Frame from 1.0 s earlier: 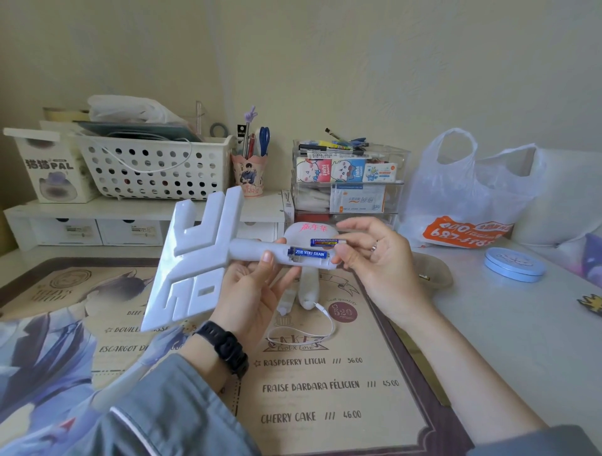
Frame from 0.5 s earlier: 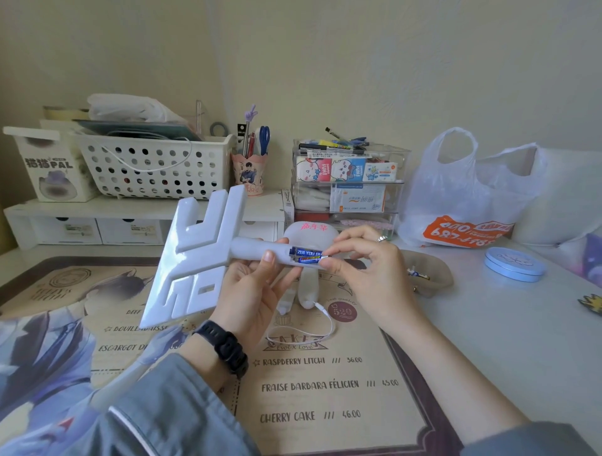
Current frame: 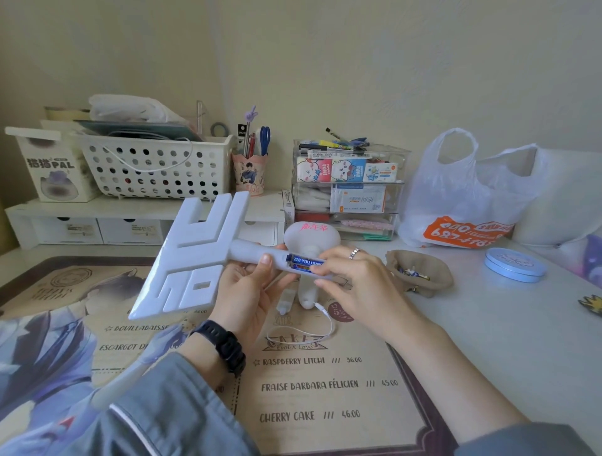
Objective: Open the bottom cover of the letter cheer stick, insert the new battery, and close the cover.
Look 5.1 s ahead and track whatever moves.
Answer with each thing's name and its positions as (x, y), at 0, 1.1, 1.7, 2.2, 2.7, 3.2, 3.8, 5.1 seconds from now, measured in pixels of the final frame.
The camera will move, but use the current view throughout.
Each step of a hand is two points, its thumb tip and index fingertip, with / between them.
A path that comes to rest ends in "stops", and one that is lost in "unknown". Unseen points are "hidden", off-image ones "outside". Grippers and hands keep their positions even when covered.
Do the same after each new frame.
white letter cheer stick: (222, 251) (218, 249) (209, 242) (198, 213) (247, 211) (269, 216) stops
blue battery: (302, 267) (297, 264) (287, 261) (277, 274) (266, 288) (281, 296) hidden hidden
white battery cover: (286, 300) (286, 300) (286, 300) (293, 288) (302, 274) (294, 284) (285, 299) (286, 298)
left hand: (271, 253)/(287, 252) (259, 250)/(273, 251) (250, 247)/(248, 241) (199, 237)/(213, 220) (251, 234)/(263, 218) (273, 239)/(284, 218) stops
right hand: (317, 282)/(313, 271) (309, 276)/(305, 254) (310, 263)/(311, 243) (291, 304)/(276, 306) (301, 255)/(293, 249) (293, 257)/(297, 261) (278, 272)/(280, 273) (279, 271)/(293, 244)

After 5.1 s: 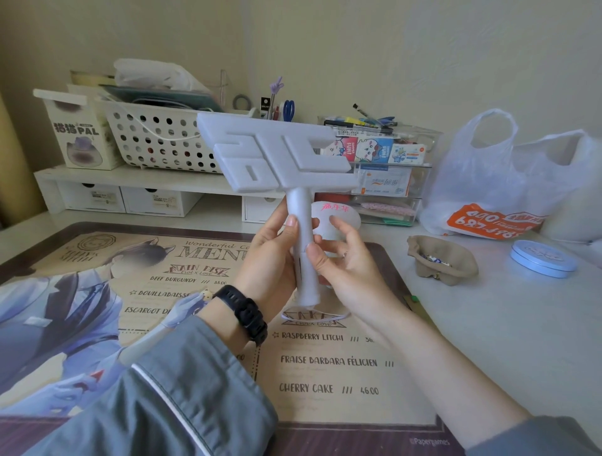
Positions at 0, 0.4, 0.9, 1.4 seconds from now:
white letter cheer stick: (298, 192) (313, 195) (294, 195) (265, 181)
white battery cover: (309, 274) (314, 278) (307, 274) (281, 259)
left hand: (300, 216)/(311, 196) (316, 224)/(322, 198) (296, 216)/(309, 205) (272, 200)/(271, 184)
right hand: (303, 246)/(316, 220) (313, 246)/(300, 232) (300, 256)/(295, 239) (312, 245)/(307, 219)

